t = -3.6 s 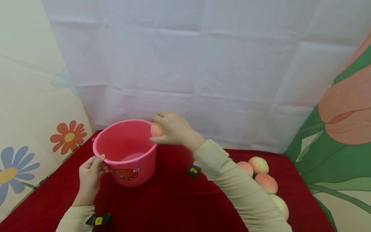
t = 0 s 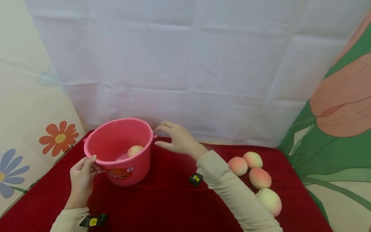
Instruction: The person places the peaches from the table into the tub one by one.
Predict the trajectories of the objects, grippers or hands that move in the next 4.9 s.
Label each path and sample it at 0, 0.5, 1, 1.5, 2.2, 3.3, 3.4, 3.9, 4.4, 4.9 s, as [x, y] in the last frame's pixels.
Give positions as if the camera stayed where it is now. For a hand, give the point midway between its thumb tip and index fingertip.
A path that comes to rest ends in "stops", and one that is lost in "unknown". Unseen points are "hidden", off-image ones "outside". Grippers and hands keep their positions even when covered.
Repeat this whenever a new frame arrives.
right hand: [156, 139] [165, 145] [174, 150] [182, 153] [194, 154] [217, 163] [218, 164] [225, 165] [227, 167] [230, 169]

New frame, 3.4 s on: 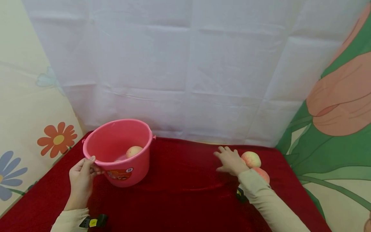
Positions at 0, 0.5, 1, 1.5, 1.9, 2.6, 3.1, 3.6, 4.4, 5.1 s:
pink peach: [237, 165] [237, 165] [237, 165] [237, 164] [236, 163] [236, 160] [235, 157] [235, 155] [233, 150] [229, 145]
right hand: [217, 163] [224, 165] [226, 166] [229, 168] [229, 166] [228, 160] [227, 155] [227, 153] [226, 148] [223, 143]

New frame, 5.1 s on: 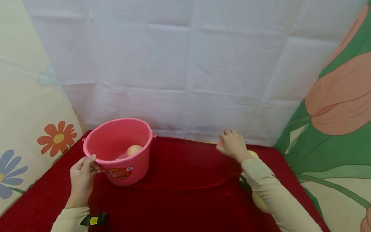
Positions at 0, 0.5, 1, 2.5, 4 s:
pink peach: [229, 143] [223, 135] [219, 133] [203, 127] [175, 126]
right hand: [222, 142] [216, 134] [213, 131] [196, 125] [168, 125]

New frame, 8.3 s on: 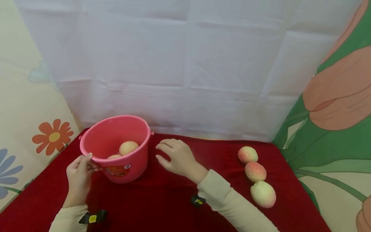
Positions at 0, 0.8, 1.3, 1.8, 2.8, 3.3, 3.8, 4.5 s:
right hand: [157, 153] [180, 168] [187, 175] [198, 178] [219, 180] [236, 182] [247, 184] [254, 189]

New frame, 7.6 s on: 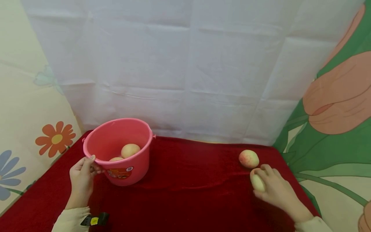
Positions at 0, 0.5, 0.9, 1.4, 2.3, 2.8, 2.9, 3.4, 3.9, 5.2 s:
pale yellow-green peach: [263, 184] [260, 179] [255, 172] [249, 166] [236, 159] [230, 155] [229, 153] [221, 151] [214, 149] [195, 144]
right hand: [257, 185] [254, 178] [249, 174] [243, 168] [231, 161] [224, 156] [223, 155] [216, 153] [208, 150] [190, 146]

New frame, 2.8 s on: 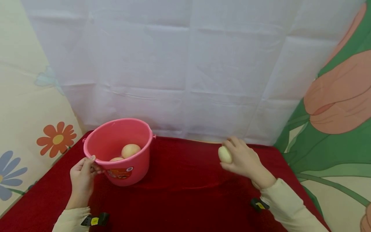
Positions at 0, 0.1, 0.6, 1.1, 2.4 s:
pale yellow-green peach: [230, 155] [229, 153] [221, 151] [214, 149] [195, 144]
right hand: [225, 156] [223, 155] [216, 153] [208, 150] [189, 145]

